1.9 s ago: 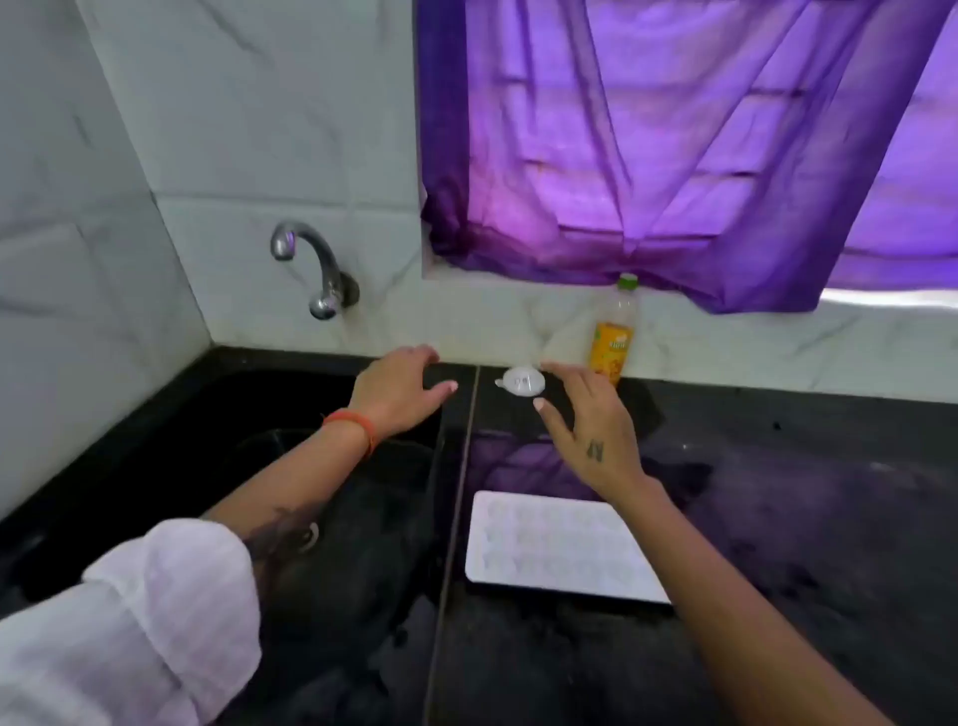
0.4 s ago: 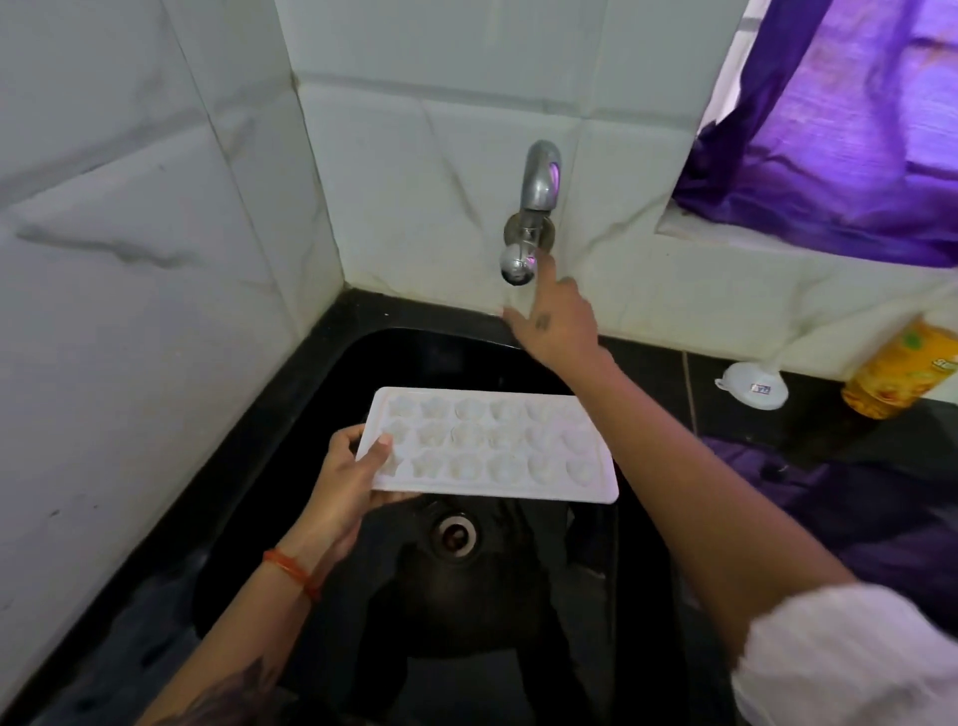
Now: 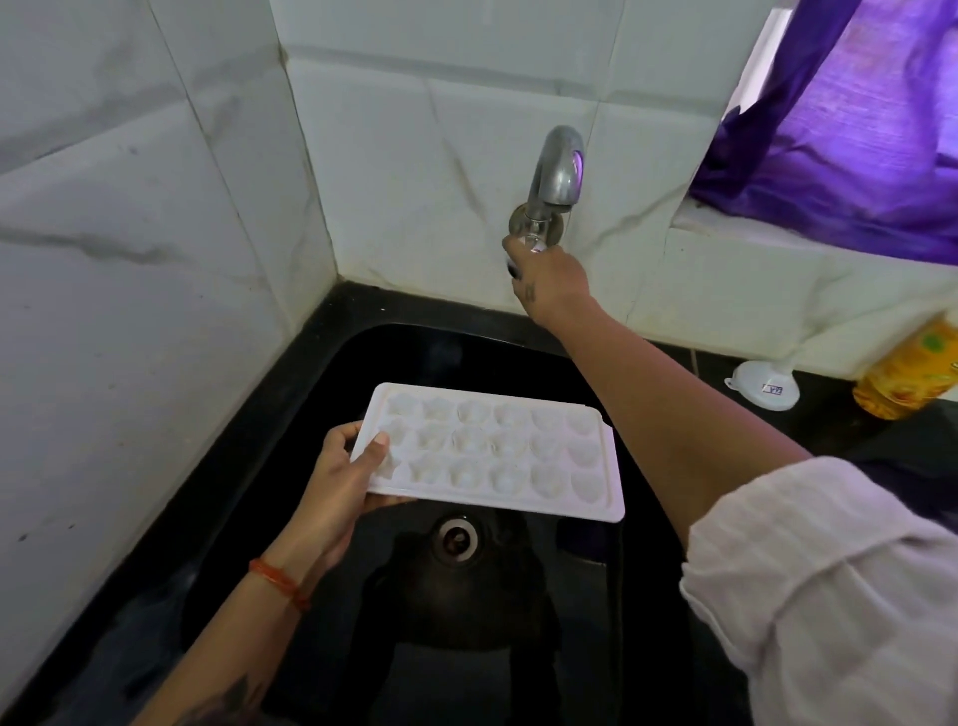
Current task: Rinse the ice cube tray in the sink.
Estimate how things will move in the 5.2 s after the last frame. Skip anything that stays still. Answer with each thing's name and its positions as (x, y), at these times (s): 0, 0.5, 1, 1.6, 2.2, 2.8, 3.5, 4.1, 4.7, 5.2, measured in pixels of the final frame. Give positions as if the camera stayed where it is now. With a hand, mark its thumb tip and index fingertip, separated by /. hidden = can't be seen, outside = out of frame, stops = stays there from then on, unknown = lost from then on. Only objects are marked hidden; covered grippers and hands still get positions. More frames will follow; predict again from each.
white ice cube tray: (489, 451) (491, 460) (531, 406) (567, 365) (528, 398) (439, 364) (587, 381) (500, 377) (512, 370) (638, 403)
left hand: (382, 432)/(377, 424) (384, 442)/(380, 434) (403, 364)/(434, 371) (454, 409)/(467, 383) (430, 368)/(442, 358) (331, 392)/(341, 361) (459, 367)/(476, 373) (383, 395)/(394, 365) (397, 379)/(407, 356) (520, 405)/(524, 359)
right hand: (511, 264)/(514, 255) (578, 392)/(590, 421) (627, 438)/(615, 393) (632, 367)/(661, 320) (604, 428)/(616, 414) (510, 363)/(530, 321) (678, 400)/(691, 366) (567, 361)/(588, 310) (594, 353)/(610, 314) (712, 419)/(735, 383)

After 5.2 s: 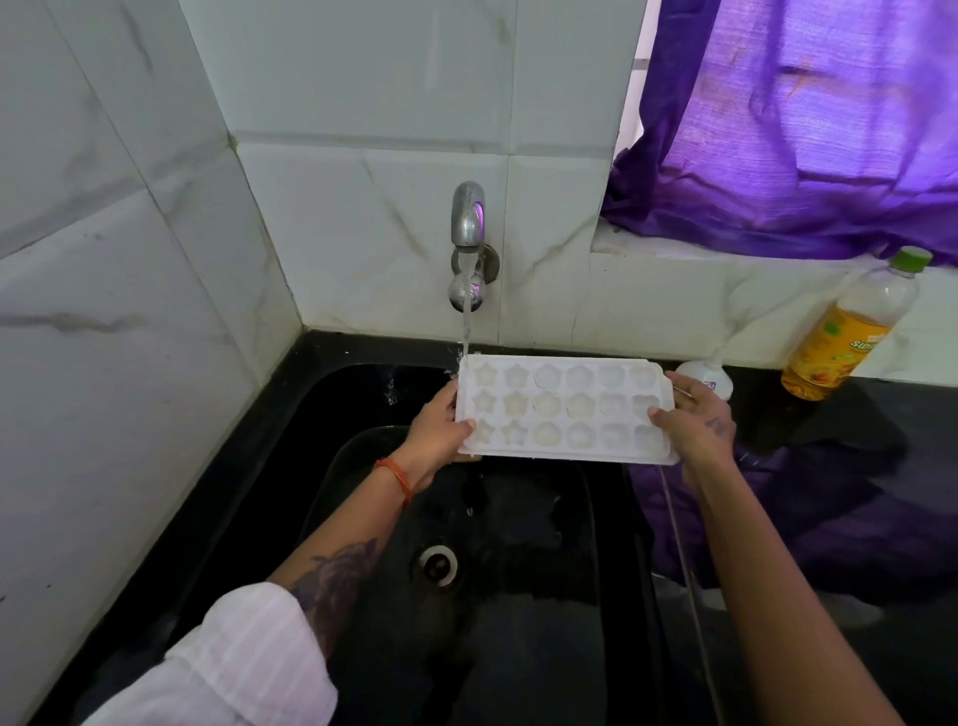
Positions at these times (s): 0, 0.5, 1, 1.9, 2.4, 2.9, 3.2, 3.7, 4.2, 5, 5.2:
white ice cube tray: (566, 407) (457, 379) (409, 378) (512, 419) (479, 429) (480, 442) (471, 439) (472, 452) (461, 461) (487, 458) (491, 485)
left hand: (472, 424)/(473, 382) (373, 395)/(361, 358) (328, 398)/(313, 377) (438, 407)/(429, 385) (397, 444)/(389, 422) (398, 456)/(390, 434) (386, 455)/(378, 433) (388, 486)/(395, 474) (404, 494)/(402, 468) (414, 498)/(384, 441) (423, 532)/(394, 462)
right hand: (645, 416)/(662, 381) (544, 390)/(557, 367) (494, 365)/(510, 345) (584, 435)/(603, 424) (460, 296)/(456, 276) (459, 292)/(471, 276) (479, 355)/(504, 325) (536, 431)/(544, 400) (526, 433)/(518, 408) (602, 460)/(580, 452) (599, 486)/(585, 475)

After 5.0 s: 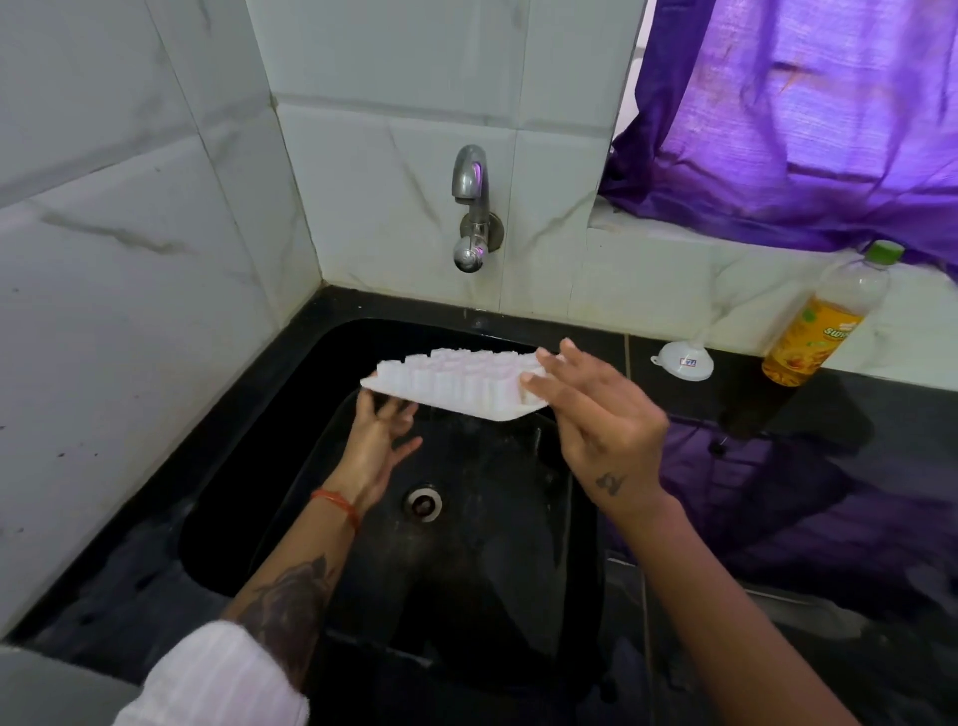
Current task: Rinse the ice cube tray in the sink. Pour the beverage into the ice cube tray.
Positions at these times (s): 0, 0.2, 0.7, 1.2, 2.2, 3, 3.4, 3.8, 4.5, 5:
white ice cube tray: (465, 383) (467, 408) (543, 441) (770, 554) (786, 581) stops
plastic bottle of orange drink: (825, 322) (825, 322) (825, 322) (825, 322) (826, 317) (886, 411) (895, 442) (906, 444) stops
green bottle cap: (885, 253) (885, 253) (885, 253) (885, 253) (885, 253) outside outside outside outside outside
left hand: (403, 423)/(382, 373) (409, 453)/(389, 392) (450, 442)/(437, 412) (665, 529)/(646, 500) (764, 441)/(751, 398) (792, 462)/(782, 441) (914, 484)/(870, 388) outside/(917, 396) outside/(910, 400) outside/(909, 401)
right hand: (558, 383)/(538, 371) (556, 410)/(544, 397) (628, 438)/(636, 413) (874, 569)/(884, 557) (818, 348)/(855, 330) (860, 419)/(922, 408) (884, 469)/(917, 438) outside outside/(957, 349) outside

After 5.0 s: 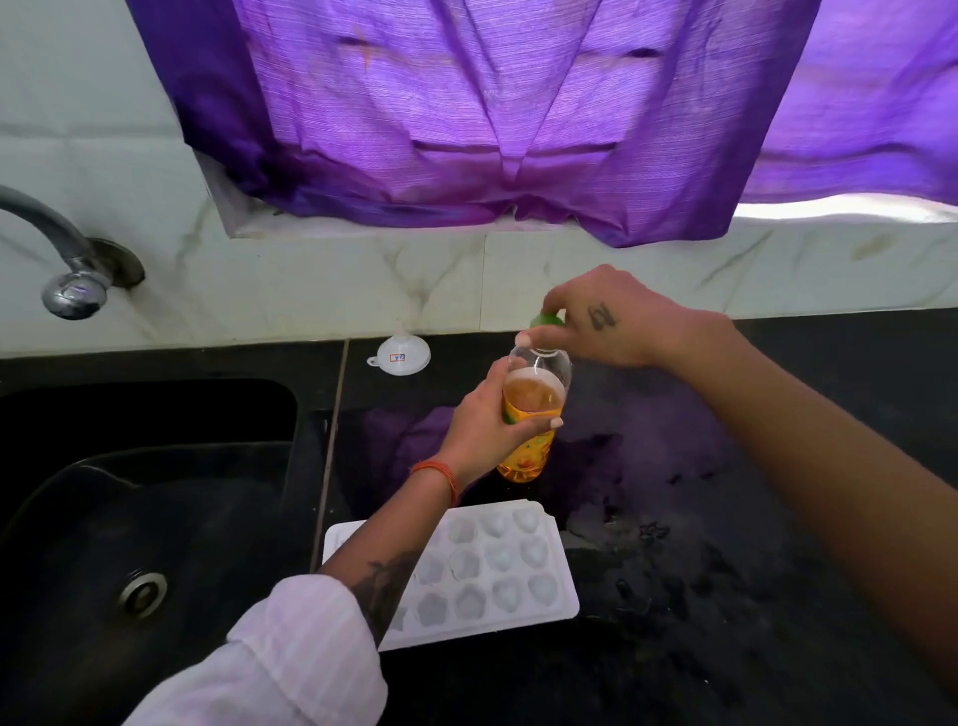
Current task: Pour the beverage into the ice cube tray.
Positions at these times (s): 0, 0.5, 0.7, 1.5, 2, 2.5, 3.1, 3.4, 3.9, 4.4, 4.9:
plastic bottle of orange drink: (533, 406) (532, 406) (534, 407) (533, 407) (532, 406) (533, 406) (530, 404) (530, 404) (532, 401) (533, 404) (553, 401)
green bottle cap: (546, 323) (539, 325) (543, 332) (545, 329) (545, 322) (594, 400) (576, 494) stops
small white funnel: (403, 353) (403, 353) (403, 353) (403, 353) (403, 353) (403, 353) (403, 353) (403, 353) (410, 350) (358, 358) (298, 489)
left hand: (561, 418)/(527, 363) (558, 419)/(530, 365) (558, 419)/(530, 366) (557, 421)/(532, 367) (558, 422)/(531, 366) (556, 431)/(527, 351) (448, 440)/(437, 410) (396, 378)/(412, 320) (402, 337)/(403, 335) (386, 393)/(366, 358) (346, 551)/(297, 434)
right hand: (518, 334)/(537, 317) (515, 335)/(546, 330) (534, 337)/(517, 319) (544, 332)/(513, 327) (514, 339)/(543, 320) (585, 424)/(580, 387) (554, 457)/(575, 443) (499, 392)/(589, 314) (483, 418)/(551, 356) (492, 417)/(542, 366) (506, 421)/(567, 364)

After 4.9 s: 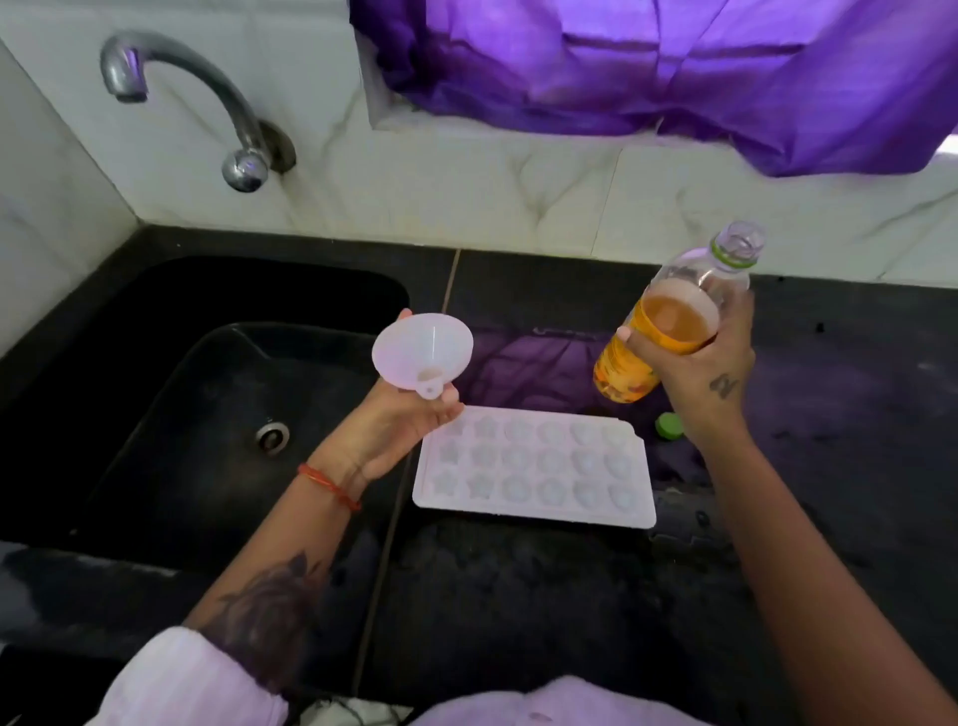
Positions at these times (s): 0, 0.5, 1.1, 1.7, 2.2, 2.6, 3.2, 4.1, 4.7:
plastic bottle of orange drink: (674, 319) (632, 342) (605, 344) (544, 342) (560, 340) (575, 367) (589, 373) (575, 376) (612, 388)
small white funnel: (424, 353) (430, 371) (459, 388) (467, 390) (446, 393) (446, 399) (449, 399) (448, 399) (484, 407)
left hand: (460, 412)/(423, 310) (459, 400)/(430, 350) (452, 433)/(436, 348) (472, 429)/(465, 349) (452, 431)/(445, 368) (443, 436)/(446, 364) (441, 434)/(450, 362) (437, 433)/(449, 358) (470, 444)/(483, 366)
right hand: (623, 328)/(698, 283) (581, 367)/(649, 292) (559, 377)/(615, 291) (501, 375)/(553, 282) (534, 372)/(560, 287) (562, 396)/(558, 325) (566, 382)/(548, 326) (549, 388)/(539, 327) (590, 400)/(580, 340)

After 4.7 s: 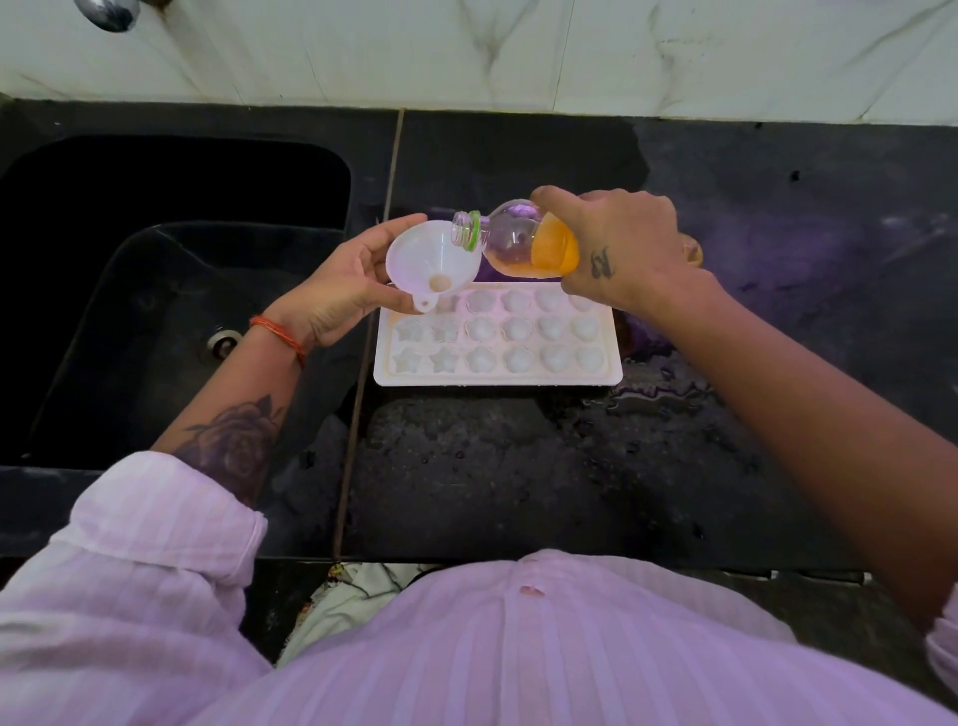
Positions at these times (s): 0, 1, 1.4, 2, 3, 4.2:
plastic bottle of orange drink: (576, 244) (583, 241) (599, 248) (636, 252) (654, 259) (666, 259)
small white funnel: (433, 262) (434, 262) (457, 256) (476, 267) (500, 256) (512, 261)
left hand: (426, 313)/(434, 230) (428, 309)/(437, 229) (450, 312)/(462, 223) (460, 318)/(478, 234) (483, 306)/(502, 222) (494, 305)/(514, 227)
right hand: (553, 259)/(539, 188) (555, 255)/(539, 190) (577, 266)/(565, 194) (601, 258)/(588, 196) (618, 273)/(618, 200) (634, 266)/(627, 203)

